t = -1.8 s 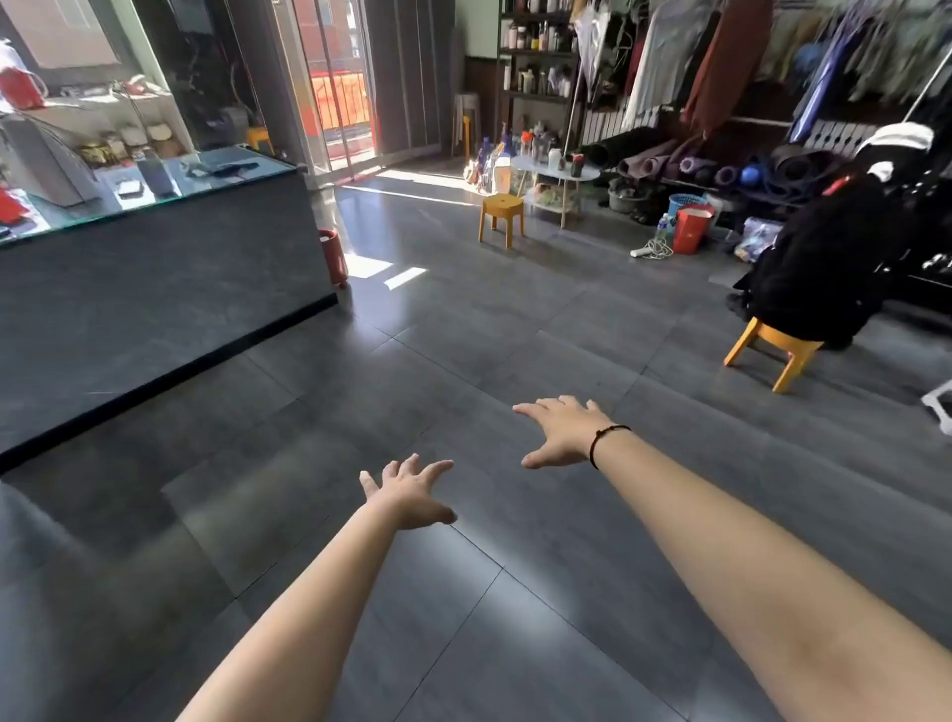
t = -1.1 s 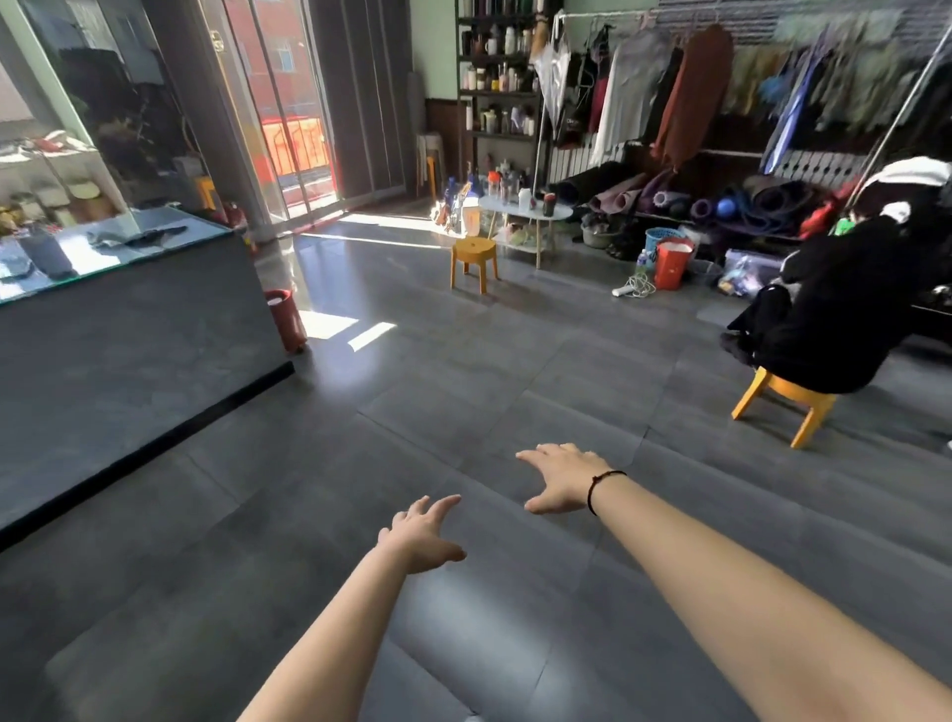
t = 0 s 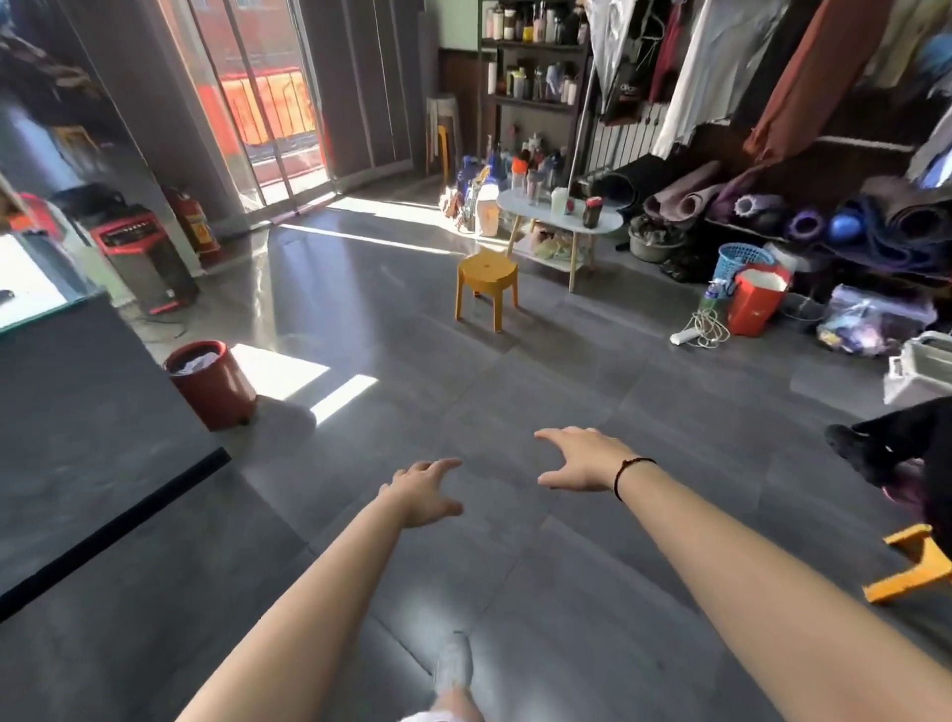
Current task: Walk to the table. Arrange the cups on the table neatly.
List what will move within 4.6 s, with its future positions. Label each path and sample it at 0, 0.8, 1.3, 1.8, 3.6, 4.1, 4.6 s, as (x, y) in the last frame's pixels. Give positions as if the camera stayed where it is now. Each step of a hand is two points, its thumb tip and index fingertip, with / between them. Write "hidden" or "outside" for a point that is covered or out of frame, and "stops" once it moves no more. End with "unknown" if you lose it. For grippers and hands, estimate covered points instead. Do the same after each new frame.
left hand: (463, 508)/(459, 459) (531, 260)/(530, 247) (544, 201)/(542, 194) (558, 166)/(557, 162) (557, 185)/(566, 180) unknown
right hand: (540, 478)/(535, 431) (564, 245)/(565, 235) (572, 192)/(571, 188) (580, 155)/(585, 161) (559, 193)/(574, 193) (503, 229)/(514, 220) (545, 199)/(558, 186)

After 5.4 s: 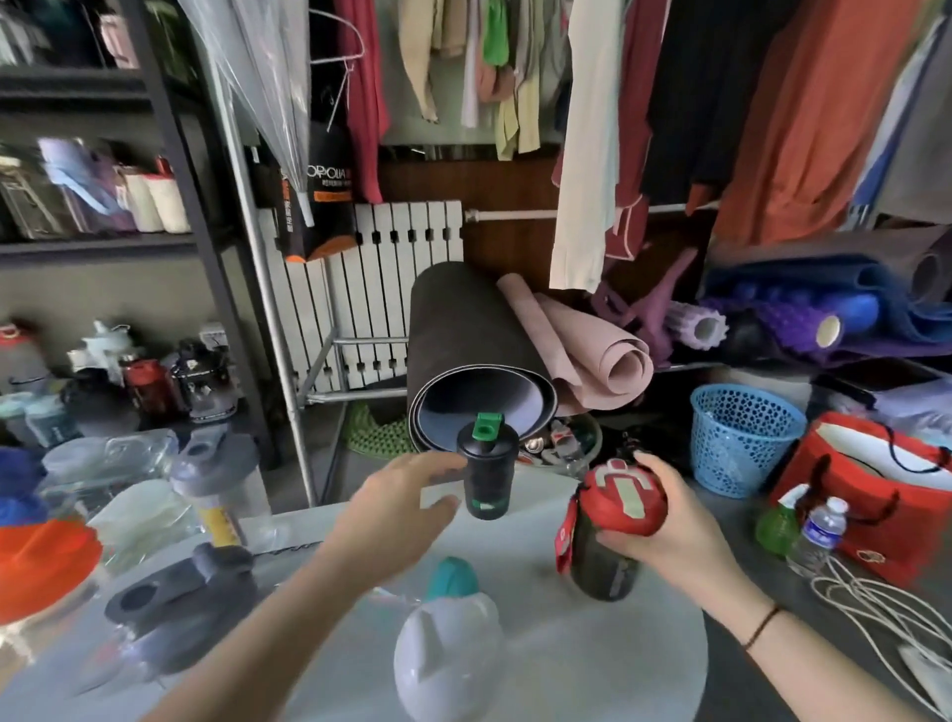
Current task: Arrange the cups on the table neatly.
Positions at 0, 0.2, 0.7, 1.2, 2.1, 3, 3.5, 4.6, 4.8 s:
black shaker cup with red lid: (613, 529) (574, 460) (546, 453) stops
shaker cup with teal and pink lid: (434, 581) (434, 581) (434, 591) (405, 438) (426, 468) (433, 479) stops
frosted shaker cup with white lid: (449, 659) (449, 659) (449, 659) (449, 659) (449, 659) (448, 679) (589, 468) (582, 498) (582, 495)
clear shaker cup with gray lid and whisk ball: (193, 622) (193, 622) (193, 622) (193, 622) (193, 622) (193, 622) (193, 622) (317, 599) (448, 524)
left hand: (448, 502)/(471, 457) (391, 529)/(429, 481) (395, 607)/(454, 549) (431, 463)/(399, 418) (452, 493)/(411, 454) (402, 522)/(360, 481) (389, 689)/(395, 656) (384, 662)/(339, 628) (490, 582)/(449, 547)
right hand: (593, 552)/(620, 459) (560, 471)/(582, 414) (525, 457)/(559, 420) (533, 472)/(560, 416) (533, 472)/(585, 415) outside/(448, 639) (558, 510)/(580, 476) (556, 538)/(587, 505) (558, 536)/(584, 501)

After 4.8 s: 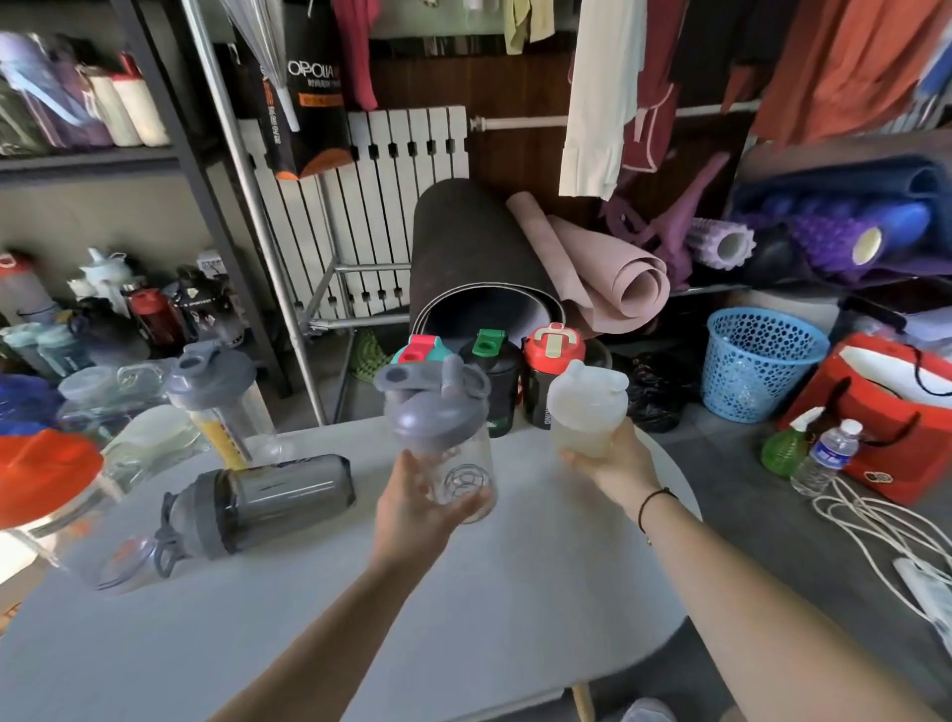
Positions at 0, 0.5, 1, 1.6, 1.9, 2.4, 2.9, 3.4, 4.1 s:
clear shaker cup with gray lid and whisk ball: (445, 438) (492, 416) (513, 413) stops
smoky gray shaker cup with 'Hot' print: (256, 506) (256, 506) (256, 506) (256, 506) (254, 524) (362, 491) (420, 459) (422, 448) (428, 446)
left hand: (488, 492)/(446, 460) (524, 466)/(491, 436) (540, 465)/(503, 428) (370, 492)/(342, 408) (273, 557)/(273, 454) (338, 506)/(381, 440) (400, 482)/(423, 466) (445, 491)/(462, 479) (474, 498)/(422, 462)
right hand: (560, 452)/(588, 419) (564, 459)/(594, 417) (563, 458)/(596, 414) (584, 510)/(637, 462) (581, 529)/(639, 472) (578, 544)/(632, 483) stops

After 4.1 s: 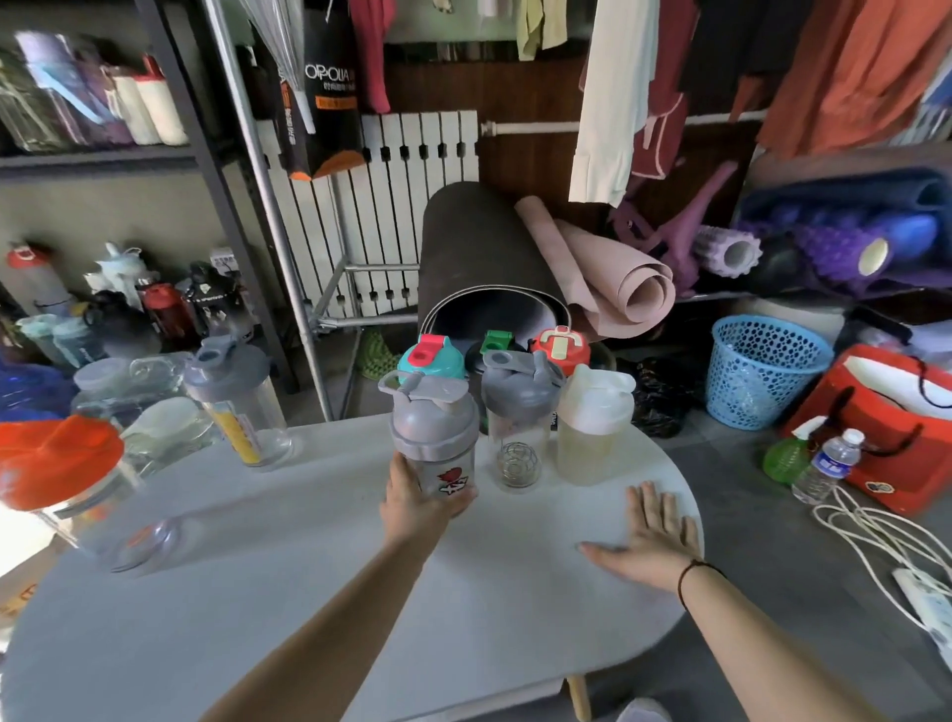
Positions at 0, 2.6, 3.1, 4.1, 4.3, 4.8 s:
clear shaker cup with orange lid: (82, 491) (81, 491) (215, 502) (563, 498) (621, 475) (629, 469)
left hand: (479, 494)/(430, 458) (168, 512)/(97, 520) (279, 546)/(231, 524) (590, 561)/(534, 492) (636, 543)/(570, 458) (520, 614)/(515, 551)
right hand: (579, 541)/(634, 482) (608, 543)/(625, 506) (607, 554)/(624, 516) (549, 616)/(570, 521) (600, 540)/(620, 505) (580, 538)/(628, 507)

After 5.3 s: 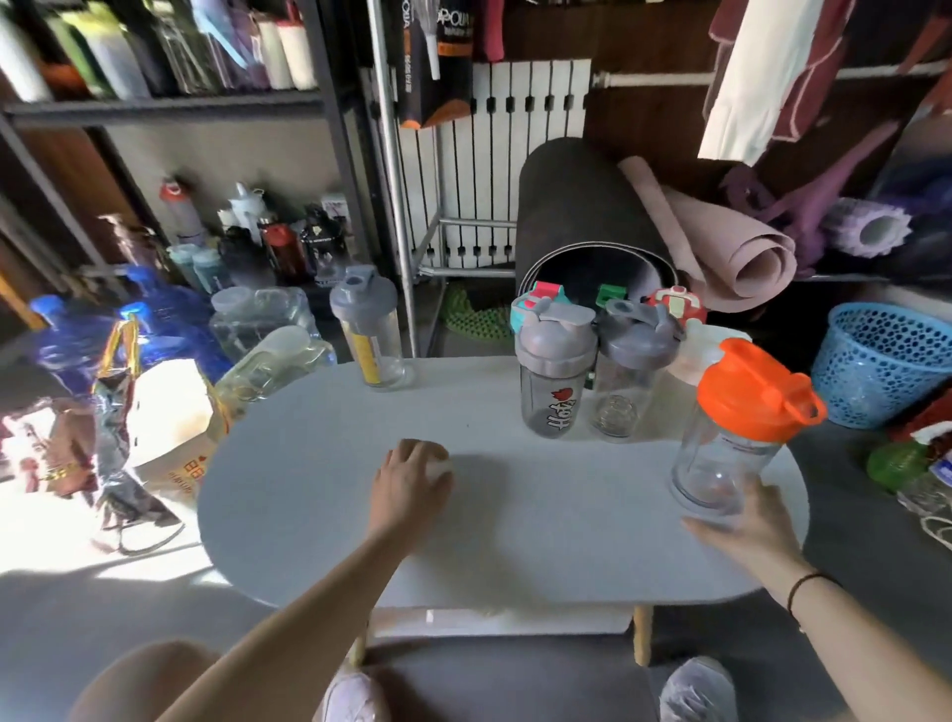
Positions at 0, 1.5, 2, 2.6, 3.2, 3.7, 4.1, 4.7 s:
gray-lidded shaker cup with yellow label: (370, 329) (461, 409) (659, 447) (649, 428) (643, 430) (649, 431) stops
left hand: (445, 475)/(444, 458) (475, 439)/(438, 387) (672, 475)/(628, 409) (667, 455)/(610, 396) (645, 505)/(597, 430) (645, 496)/(599, 423) (502, 394)/(509, 353) (571, 359)/(565, 300)
right hand: (681, 527)/(721, 486) (673, 505)/(718, 475) (670, 493)/(775, 479) (623, 540)/(732, 521) (687, 474)/(738, 436) (689, 478)/(747, 430) (846, 426)/(871, 375) (721, 403)/(732, 331)

